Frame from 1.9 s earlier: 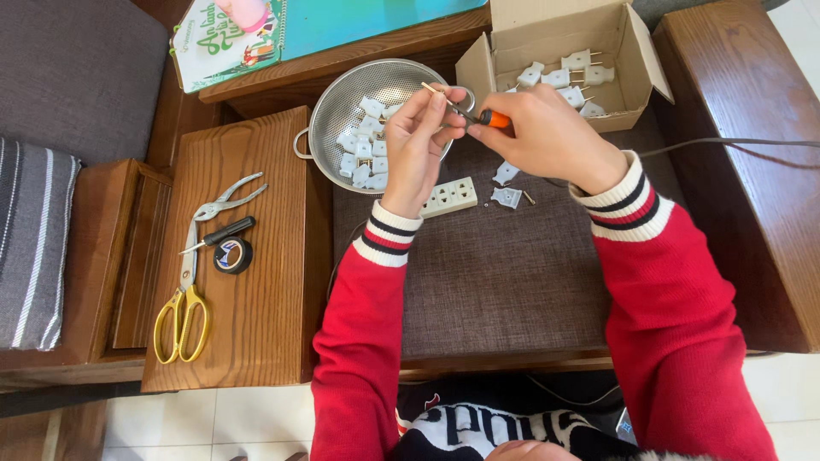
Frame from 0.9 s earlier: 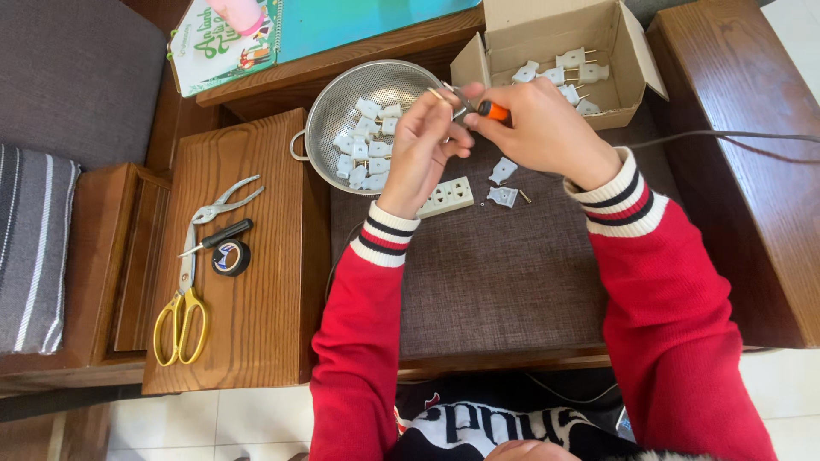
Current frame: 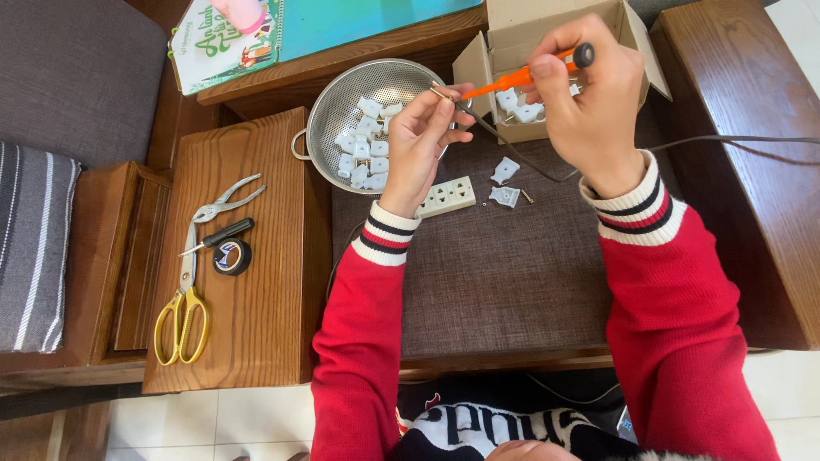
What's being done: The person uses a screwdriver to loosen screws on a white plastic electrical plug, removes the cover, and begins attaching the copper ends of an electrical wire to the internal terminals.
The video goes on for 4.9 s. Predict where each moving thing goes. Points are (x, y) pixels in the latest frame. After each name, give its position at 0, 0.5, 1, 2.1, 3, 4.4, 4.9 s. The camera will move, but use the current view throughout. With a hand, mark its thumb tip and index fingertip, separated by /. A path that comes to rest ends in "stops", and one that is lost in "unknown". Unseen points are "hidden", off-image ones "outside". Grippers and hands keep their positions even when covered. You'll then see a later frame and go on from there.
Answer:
orange screwdriver: (525, 74) (525, 71) (525, 72) (525, 71) (521, 76) (511, 75) (564, 25)
dark electrical wire: (653, 151) (652, 150) (658, 147) (662, 139) (651, 141) (667, 132) (683, 122)
brass plug pin: (441, 93) (443, 94) (442, 93) (450, 97) (446, 95) (437, 91) (477, 113)
left hand: (450, 103)/(459, 101) (452, 104)/(461, 101) (450, 104)/(462, 93) (456, 106)/(462, 98) (451, 105)/(457, 93) (442, 98)/(447, 89) (481, 125)/(485, 115)
right hand: (543, 44)/(543, 61) (543, 38)/(546, 57) (518, 51)/(556, 21) (540, 41)/(560, 58) (546, 33)/(551, 64) (511, 65)/(529, 69) (573, 3)/(585, 11)

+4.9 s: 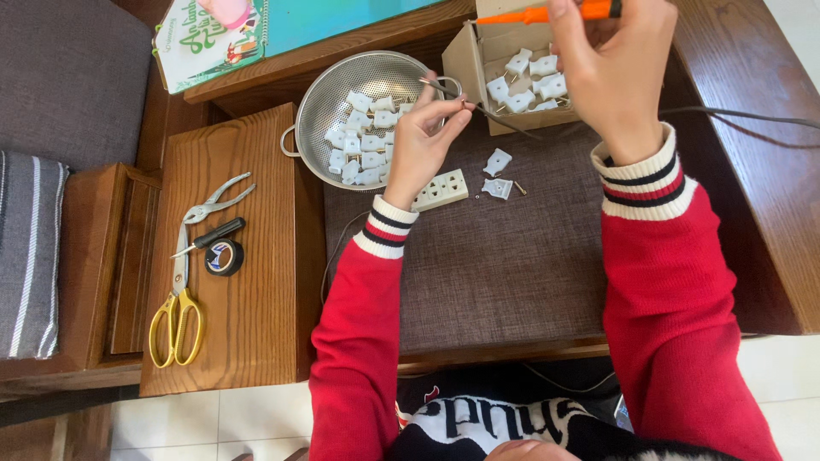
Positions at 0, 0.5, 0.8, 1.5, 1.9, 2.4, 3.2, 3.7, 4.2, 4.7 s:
orange screwdriver: (546, 13) (549, 33) (551, 144) hidden hidden (546, 166) stops
dark electrical wire: (666, 111) (635, 106) stops
brass plug pin: (466, 105) (488, 184) (499, 223) stops
brass plug pin: (519, 187) (519, 187) (519, 187) (519, 187) (516, 188) (493, 73) (458, 92) (461, 92) (431, 91) (416, 76)
white plug shell half: (497, 161) (497, 161) (497, 161) (490, 160) (464, 129) (438, 102) (457, 108) (459, 114) (442, 105) (431, 99)
left hand: (470, 117)/(474, 106) (507, 200)/(504, 197) (507, 217)/(511, 201) (484, 171)/(494, 149) (471, 140)/(479, 114) (457, 108)/(447, 76) (466, 114)/(462, 83) (459, 105)/(460, 88) (437, 100)/(442, 85) (423, 90)/(420, 75)
right hand: outside outside/(568, 6) (532, 144)/(535, 130) (523, 155)/(522, 145) (518, 195)/(529, 183) (501, 57)/(503, 55) (467, 88)/(464, 90) (466, 93)/(463, 91) (480, 115)/(480, 124) (492, 213)/(492, 210)

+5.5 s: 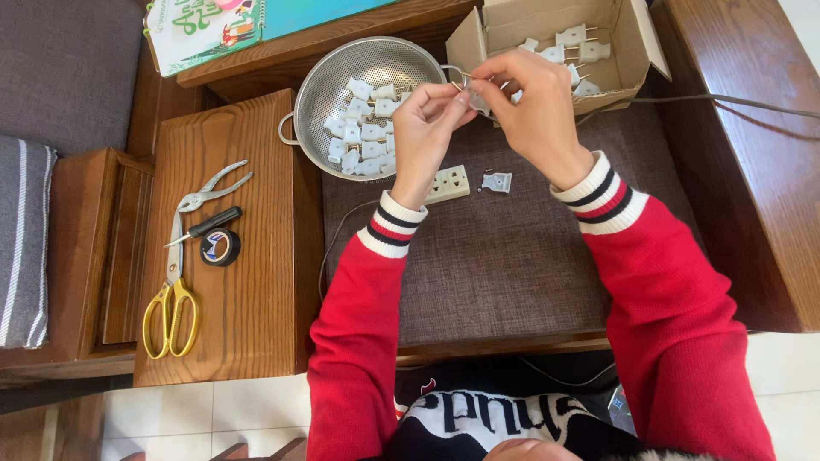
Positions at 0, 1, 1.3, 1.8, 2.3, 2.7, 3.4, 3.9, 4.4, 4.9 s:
brass plug pin: (468, 82) (467, 79) (475, 84) (468, 83) (469, 83) (467, 83) (452, 73) stops
brass plug pin: (456, 87) (456, 86) (460, 88) (453, 88) (458, 90) (454, 91) (439, 82) stops
white plug shell half: (478, 101) (469, 100) (472, 107) (469, 112) (472, 114) (471, 113) (460, 97) stops
white plug shell half: (497, 182) (497, 182) (497, 182) (497, 182) (497, 182) (497, 182) (495, 181) (515, 161) (503, 184) (497, 177)
left hand: (465, 96)/(462, 95) (466, 97)/(464, 65) (468, 99)/(469, 64) (463, 99)/(464, 75) (465, 101)/(467, 77) (464, 98)/(467, 80) (448, 91)/(450, 76) stops
right hand: (473, 81)/(475, 79) (472, 87)/(479, 74) (476, 92)/(476, 88) (470, 94)/(467, 94) (470, 91)/(467, 100) (468, 91)/(463, 97) (510, 192)/(509, 171) (529, 138)/(528, 139) (512, 183)/(509, 168) (512, 174)/(520, 165)

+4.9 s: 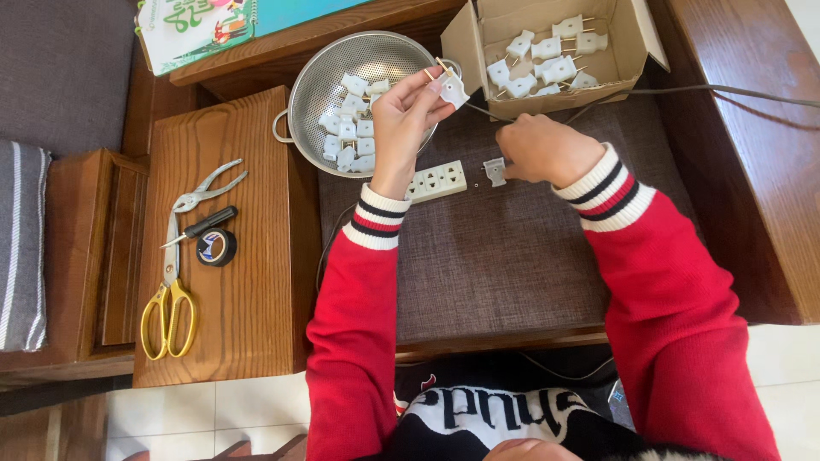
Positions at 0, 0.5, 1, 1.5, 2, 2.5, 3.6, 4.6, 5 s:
brass plug pin: (442, 65) (438, 64) (439, 63) (438, 62) (440, 63) (442, 62) (446, 63) (429, 51) (431, 56)
brass plug pin: (429, 74) (426, 73) (426, 72) (425, 72) (428, 73) (433, 76) (435, 76) (417, 61) (436, 63)
white plug shell half: (451, 88) (449, 87) (449, 87) (448, 85) (451, 86) (455, 83) (456, 88) (436, 76) (444, 78)
white plug shell half: (495, 172) (498, 169) (501, 161) (493, 153) (492, 151) (474, 77) (458, 86) (437, 73) (446, 76)
left hand: (438, 84)/(441, 69) (431, 79)/(436, 66) (431, 80)/(437, 67) (430, 80)/(436, 66) (431, 80)/(437, 67) (437, 84)/(441, 71) (451, 87)/(448, 71) (436, 79)/(428, 53) (446, 84)/(432, 59)
right hand: (510, 169)/(518, 159) (512, 157)/(511, 150) (502, 174)/(503, 147) (504, 149)/(487, 142) (510, 147)/(498, 138) (481, 96)/(478, 76) (465, 96)/(471, 94) (479, 186)/(477, 182) (488, 146)/(483, 151)

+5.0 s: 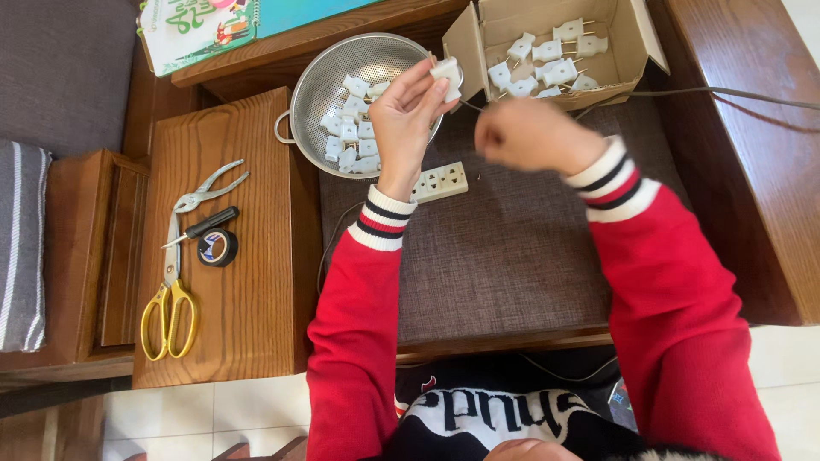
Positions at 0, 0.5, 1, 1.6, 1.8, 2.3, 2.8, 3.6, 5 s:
brass plug pin: (433, 56) (476, 63) (484, 65) (491, 62) (492, 62) (429, 35) (429, 38) (466, 55) (474, 57)
brass plug pin: (438, 63) (462, 66) (467, 65) (477, 55) (477, 57) (441, 39) (444, 41) (480, 58) (487, 63)
white plug shell half: (446, 78) (469, 92) (473, 94) (470, 82) (472, 79) (431, 66) (433, 69) (464, 85) (470, 87)
white plug shell half: (448, 76) (469, 88) (473, 91) (473, 85) (474, 81) (431, 65) (433, 68) (466, 86) (472, 87)
left hand: (448, 84)/(434, 59) (468, 95)/(459, 68) (470, 94)/(465, 68) (477, 96)/(466, 68) (473, 98)/(468, 77) (419, 71)/(426, 67) (418, 71)/(430, 70) (455, 86)/(464, 91) (459, 90)/(467, 89)
right hand: (489, 147)/(484, 151) (477, 88)/(482, 89) (476, 84)/(493, 76) (482, 75)/(489, 70) (481, 75)/(489, 71) (482, 193)/(477, 177) (484, 173)/(486, 170) (477, 80)/(473, 83) (477, 83)/(491, 80)

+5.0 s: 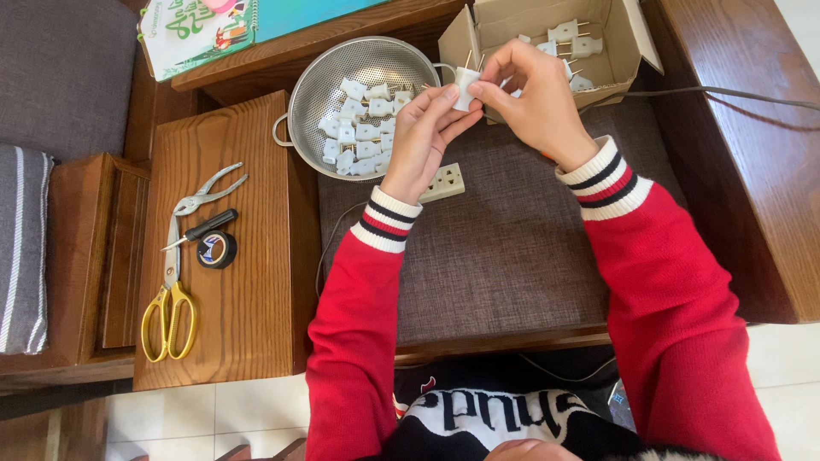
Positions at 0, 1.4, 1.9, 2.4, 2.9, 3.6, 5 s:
orange screwdriver: (547, 156) (531, 44) (508, 53) (498, 73) (517, 70) (516, 60) (509, 71)
brass plug pin: (468, 59) (428, 43) (436, 44) (440, 46) (445, 47) (444, 46) (435, 46)
brass plug pin: (480, 64) (444, 41) (452, 43) (453, 48) (456, 48) (454, 48) (446, 49)
white plug shell half: (464, 88) (437, 71) (442, 73) (442, 76) (443, 77) (441, 76) (434, 75)
white plug shell half: (466, 88) (440, 71) (445, 73) (446, 76) (448, 77) (446, 76) (439, 75)
left hand: (453, 91)/(462, 91) (428, 83)/(438, 74) (431, 85)/(437, 83) (433, 84)/(442, 77) (436, 86)/(442, 79) (434, 85)/(439, 79) (430, 82)/(435, 77)
right hand: (471, 84)/(485, 82) (543, 33)/(558, 26) (522, 46)/(528, 45) (501, 74)/(509, 73) (514, 70)/(536, 58) (520, 53)/(540, 50) (499, 71)/(515, 67)

